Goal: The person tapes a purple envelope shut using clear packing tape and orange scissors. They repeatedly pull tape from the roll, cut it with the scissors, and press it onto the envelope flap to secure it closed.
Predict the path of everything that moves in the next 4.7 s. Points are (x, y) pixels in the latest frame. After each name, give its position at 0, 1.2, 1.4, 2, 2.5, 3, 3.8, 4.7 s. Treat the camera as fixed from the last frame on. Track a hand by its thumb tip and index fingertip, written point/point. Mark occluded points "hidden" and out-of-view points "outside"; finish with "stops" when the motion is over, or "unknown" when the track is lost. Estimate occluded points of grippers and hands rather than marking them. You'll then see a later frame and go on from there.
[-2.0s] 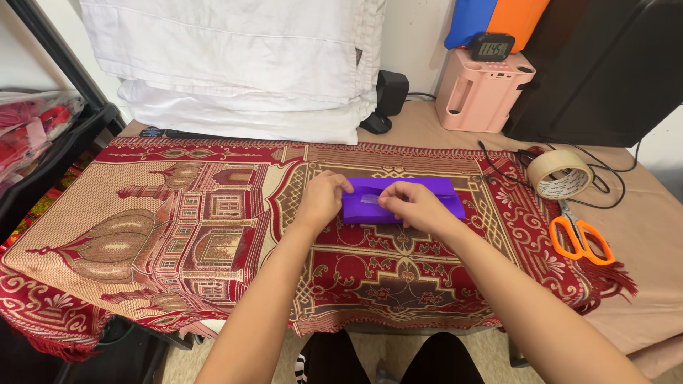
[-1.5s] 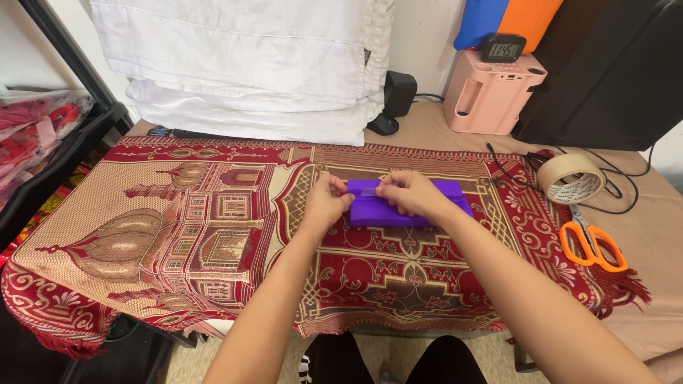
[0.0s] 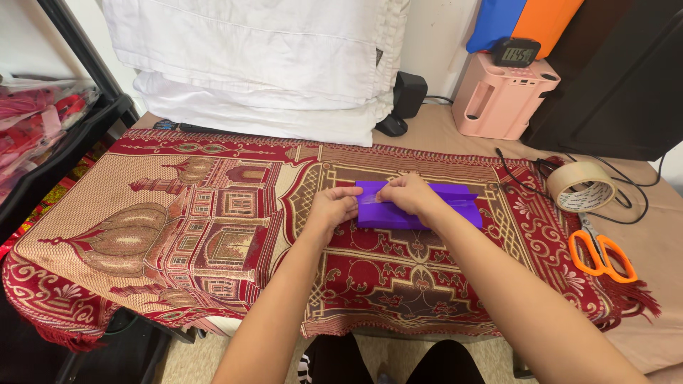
left hand: (355, 198)/(361, 191) (361, 198)/(360, 193) (361, 198)/(361, 194) (361, 199)/(360, 194) (366, 200)/(345, 187) (361, 198)/(342, 187) (375, 202)/(337, 184) (364, 211)/(372, 199)
right hand: (380, 196)/(380, 199) (378, 197)/(380, 199) (370, 196)/(381, 198) (371, 201)/(394, 201) (383, 218)/(374, 200) (359, 225)/(375, 199) (384, 230)/(399, 200) (389, 236)/(405, 202)

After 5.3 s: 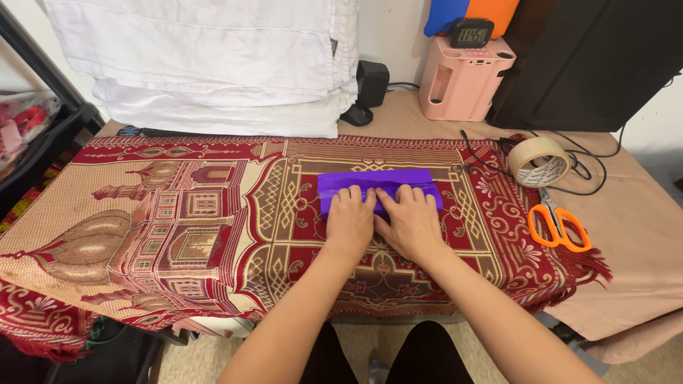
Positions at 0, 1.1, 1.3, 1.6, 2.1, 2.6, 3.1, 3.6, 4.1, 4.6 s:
left hand: (366, 212)/(368, 188) (348, 190)/(354, 177) (350, 201)/(353, 193) (365, 214)/(359, 192) (364, 215)/(360, 191) (375, 216)/(362, 190) (373, 218)/(373, 192) (377, 219)/(375, 192) (378, 218)/(375, 191) (359, 222)/(348, 194)
right hand: (374, 218)/(379, 188) (388, 195)/(379, 179) (395, 203)/(382, 189) (375, 211)/(367, 191) (383, 220)/(387, 190) (389, 222)/(416, 190) (382, 220)/(387, 189) (383, 220)/(410, 187) (385, 222)/(417, 189) (368, 224)/(392, 188)

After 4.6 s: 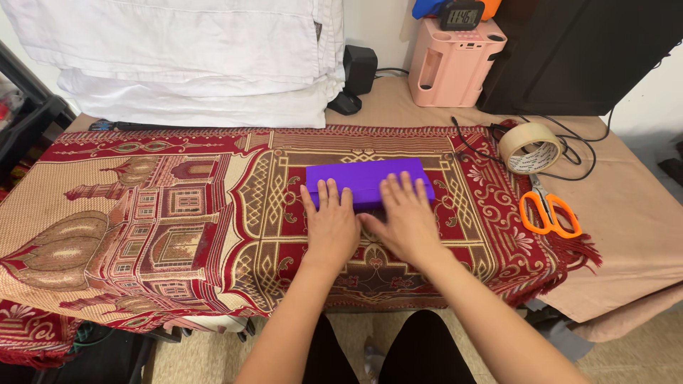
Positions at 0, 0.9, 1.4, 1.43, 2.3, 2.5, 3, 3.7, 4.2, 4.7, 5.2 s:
purple paper envelope: (368, 182) (373, 184) (378, 192) (383, 193) (382, 191) (382, 192) (383, 189) (381, 191) (381, 193) (373, 191) (374, 191)
left hand: (354, 215)/(342, 187) (340, 202)/(350, 187) (349, 170)/(349, 144) (350, 170)/(351, 149) (376, 212)/(366, 200) (370, 222)/(355, 205) (369, 219)/(359, 205) (361, 218)/(355, 209) (368, 233)/(352, 208) (370, 206)/(356, 184) (380, 214)/(358, 185)
right hand: (363, 217)/(388, 180) (406, 207)/(412, 146) (378, 267)/(377, 213) (379, 263)/(377, 217) (391, 196)/(390, 177) (397, 185)/(401, 166) (388, 202)/(381, 186) (382, 204)/(379, 190) (413, 185)/(411, 166) (395, 198)/(406, 181) (382, 198)/(388, 177)

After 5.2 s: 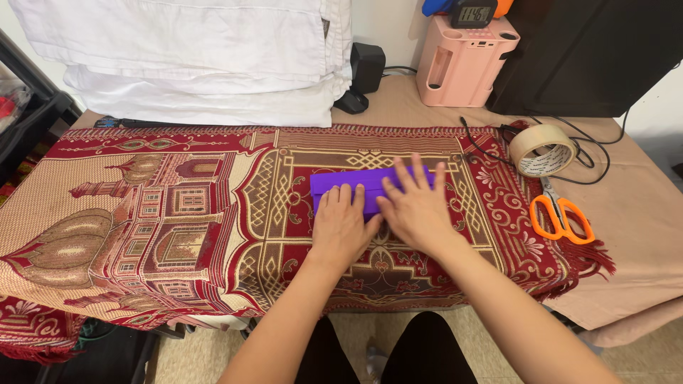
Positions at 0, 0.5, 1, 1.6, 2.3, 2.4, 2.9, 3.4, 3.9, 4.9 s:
left hand: (379, 217)/(357, 187) (359, 190)/(348, 170) (337, 197)/(352, 192) (313, 205)/(319, 191) (312, 190)/(305, 176) (306, 183)/(310, 167) (370, 202)/(367, 195) (366, 207)/(363, 185) (366, 207)/(359, 184) (362, 211)/(341, 178)
right hand: (381, 200)/(387, 179) (418, 180)/(417, 155) (426, 196)/(417, 188) (436, 200)/(432, 186) (427, 182)/(432, 185) (428, 182)/(432, 185) (416, 184)/(422, 159) (368, 213)/(380, 180) (369, 212)/(383, 181) (377, 207)/(416, 169)

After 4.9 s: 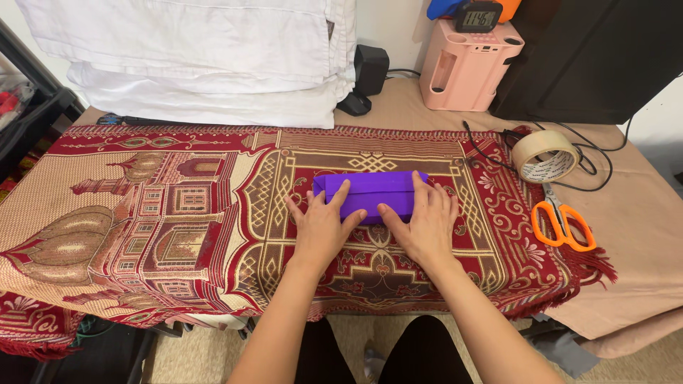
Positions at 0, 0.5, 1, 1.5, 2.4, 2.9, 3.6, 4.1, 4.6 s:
roll of clear packing tape: (544, 157) (544, 157) (544, 157) (544, 157) (546, 159) (478, 169) (501, 162) (526, 167) (524, 176)
orange-handled scissors: (557, 217) (557, 217) (557, 217) (557, 217) (557, 217) (557, 217) (459, 217) (456, 180) (436, 156)
left hand: (366, 214)/(345, 180) (351, 197)/(344, 149) (350, 183)/(347, 142) (382, 188)/(379, 158) (422, 219)/(425, 193) (414, 204)/(407, 178) (469, 189)/(460, 177) (471, 190)/(443, 158) (453, 171)/(448, 144)
right hand: (381, 210)/(421, 172) (403, 216)/(419, 177) (418, 213)/(416, 200) (457, 184)/(460, 171) (536, 152)/(536, 142) (514, 157)/(512, 147) (542, 166)/(537, 153) (550, 180)/(539, 159) (553, 175)/(529, 162)

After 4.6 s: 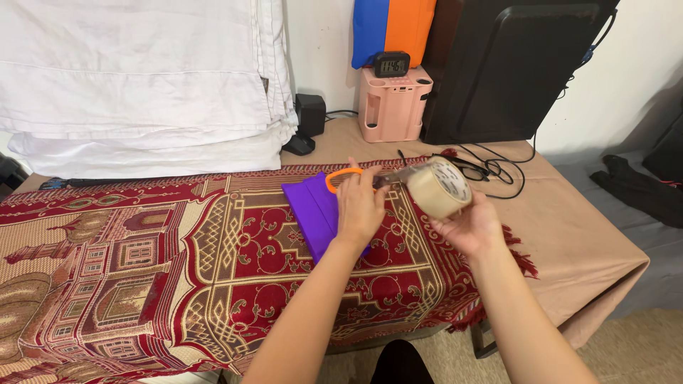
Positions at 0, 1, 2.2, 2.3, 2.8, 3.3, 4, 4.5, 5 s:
roll of clear packing tape: (439, 188) (417, 217) (442, 223) (435, 226) (391, 232) (380, 235) (386, 241) stops
orange-handled scissors: (368, 180) (349, 169) (395, 201) stops
left hand: (385, 191)/(377, 169) (355, 179)/(351, 165) (397, 182)/(404, 183) (385, 189)/(397, 200) (357, 214)/(360, 216) (332, 218)/(336, 222) (353, 219)/(351, 220) (352, 229)/(346, 217) (348, 233)/(346, 231)
right hand: (466, 184)/(446, 176) (443, 193)/(436, 201) (462, 215)/(447, 211) (455, 219)/(437, 213) (404, 235)/(406, 239) (393, 237)/(396, 243) (398, 244)/(404, 247) (398, 239)/(403, 245) (391, 246)/(397, 246)

